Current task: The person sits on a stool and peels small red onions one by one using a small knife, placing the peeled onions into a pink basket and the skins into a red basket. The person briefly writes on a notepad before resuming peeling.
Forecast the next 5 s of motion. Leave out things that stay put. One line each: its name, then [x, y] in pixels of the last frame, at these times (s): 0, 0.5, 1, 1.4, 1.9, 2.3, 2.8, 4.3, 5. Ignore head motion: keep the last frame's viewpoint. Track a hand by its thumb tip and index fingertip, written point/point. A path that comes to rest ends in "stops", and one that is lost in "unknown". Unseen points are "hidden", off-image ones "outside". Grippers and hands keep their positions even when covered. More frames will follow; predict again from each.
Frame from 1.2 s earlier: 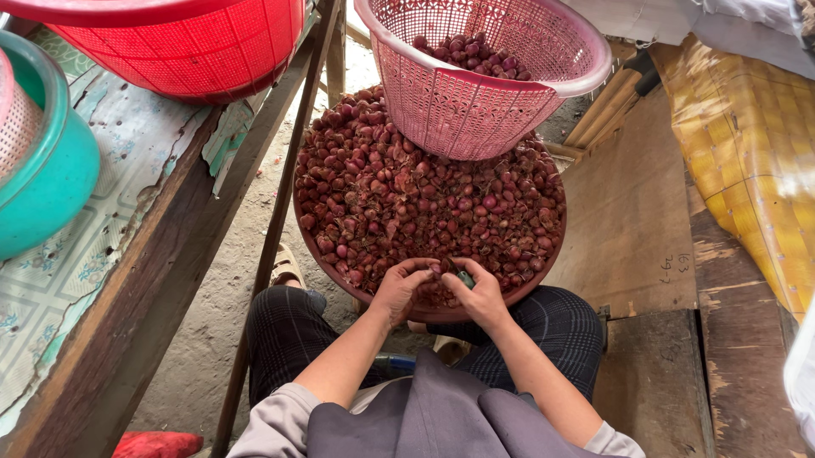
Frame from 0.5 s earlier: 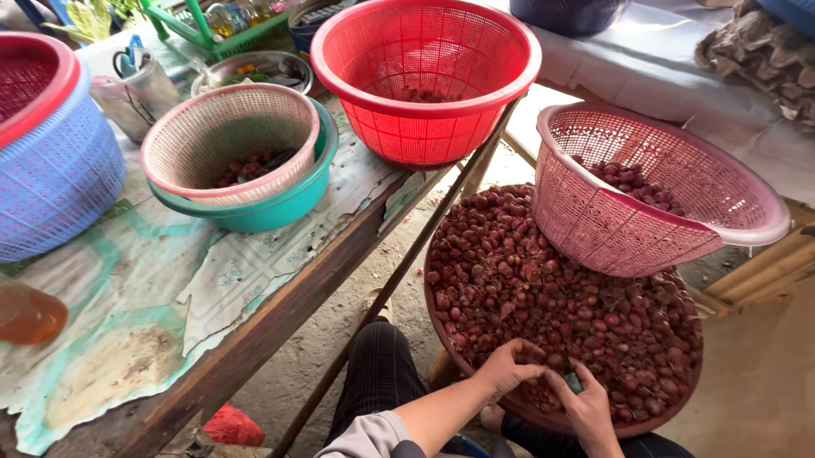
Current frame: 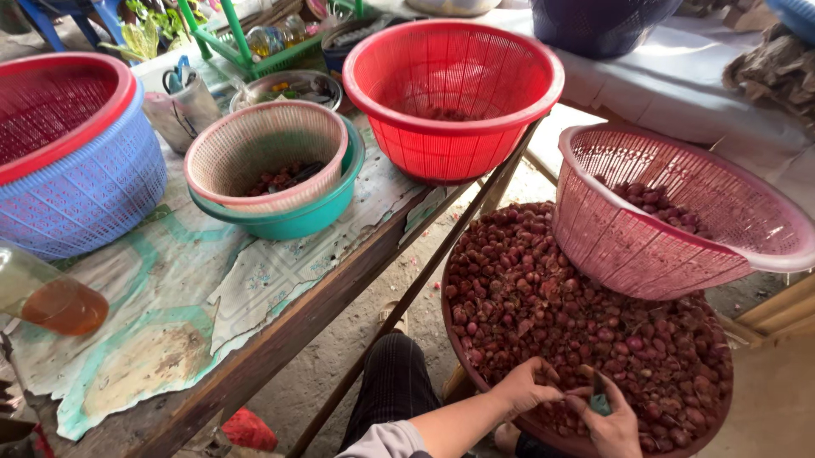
small green-handled knife: [599, 398] [599, 418] [578, 429] [613, 401] [621, 380] [608, 359] [625, 387] [620, 419] outside
small red onion: [564, 394] [552, 406] hidden hidden hidden hidden hidden hidden hidden
small red onion: hidden hidden hidden [590, 394] [599, 380] [582, 348] [607, 371] hidden hidden
left hand: [563, 392]/[555, 377] [549, 394]/[557, 395] [552, 406]/[550, 404] [585, 399]/[576, 400] [599, 382]/[587, 376] [585, 349]/[574, 349] [603, 367]/[598, 368] [645, 386]/[635, 388] [551, 369]/[553, 370]
right hand: [576, 392]/[584, 370] [583, 419]/[593, 406] [567, 443]/[584, 433] [591, 388]/[593, 397] [600, 369]/[598, 374] [594, 349]/[609, 344] [617, 380]/[610, 363] [629, 389]/[606, 383] outside

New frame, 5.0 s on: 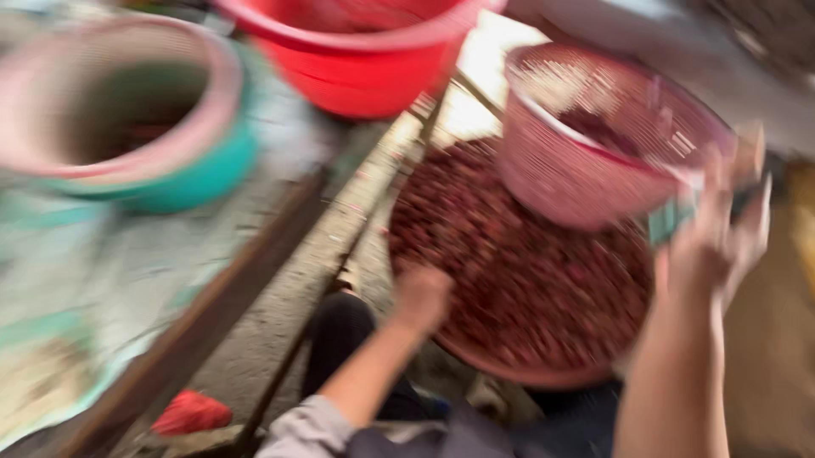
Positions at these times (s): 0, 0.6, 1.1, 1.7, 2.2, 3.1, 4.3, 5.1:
small green-handled knife: [672, 216] [532, 298] [536, 293] [535, 310] [534, 325] [514, 323] [532, 318] [528, 320]
small red onion: hidden hidden [511, 287] [509, 280] [524, 300] [499, 314] [508, 281] [505, 285]
left hand: [442, 290]/[444, 290] [468, 275]/[469, 261] [509, 299]/[505, 288] [510, 285]/[497, 285] [518, 303]/[514, 300] [498, 301]/[498, 311] [506, 287]/[504, 280] [503, 282]/[506, 273]
right hand: [713, 171]/[753, 137] [523, 288]/[520, 281] [518, 285]/[515, 286] [516, 280]/[509, 278] [537, 302]/[529, 299] [496, 323]/[507, 312] [529, 294]/[517, 276] [531, 290]/[519, 277]

